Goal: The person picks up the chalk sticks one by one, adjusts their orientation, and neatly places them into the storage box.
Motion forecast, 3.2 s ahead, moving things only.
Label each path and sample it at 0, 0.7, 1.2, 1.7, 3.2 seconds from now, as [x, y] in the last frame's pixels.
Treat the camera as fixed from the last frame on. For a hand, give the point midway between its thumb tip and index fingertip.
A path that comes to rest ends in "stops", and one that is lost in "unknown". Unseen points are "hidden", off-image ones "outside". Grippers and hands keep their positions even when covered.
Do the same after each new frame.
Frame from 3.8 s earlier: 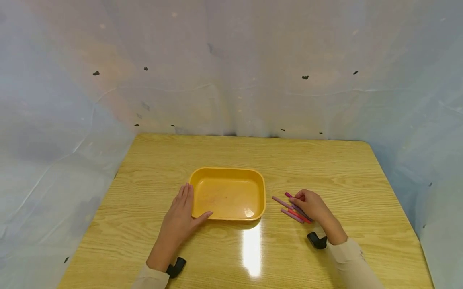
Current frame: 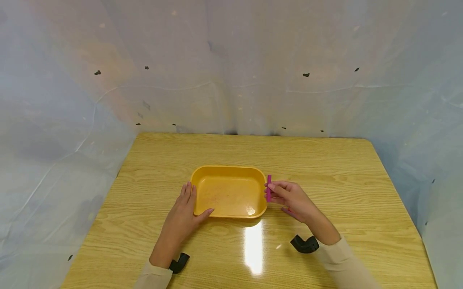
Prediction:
magenta chalk stick: [269, 189] [255, 191] [244, 192] [236, 191] [230, 192]
right hand: [266, 187] [251, 191] [240, 191] [232, 190] [226, 191]

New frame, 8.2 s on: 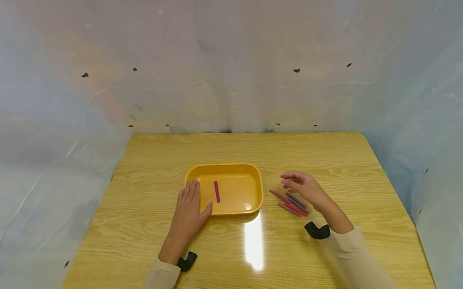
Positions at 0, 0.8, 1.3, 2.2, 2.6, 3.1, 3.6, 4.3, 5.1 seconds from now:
light purple chalk stick: [296, 200] [296, 200] [294, 199] [293, 200] [293, 201] [294, 200] [296, 193] [292, 186] [282, 184]
right hand: [281, 180] [294, 197] [290, 201] [289, 204] [288, 205] [289, 202] [292, 193] [289, 186] [278, 183]

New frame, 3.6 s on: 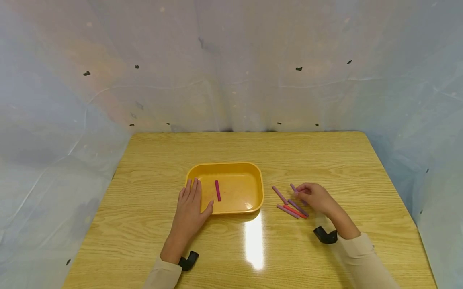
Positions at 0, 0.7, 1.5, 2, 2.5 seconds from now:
light purple chalk stick: [297, 193] [293, 186] [283, 184] [268, 184] [255, 186]
right hand: [293, 193] [290, 186] [279, 182] [265, 182] [251, 184]

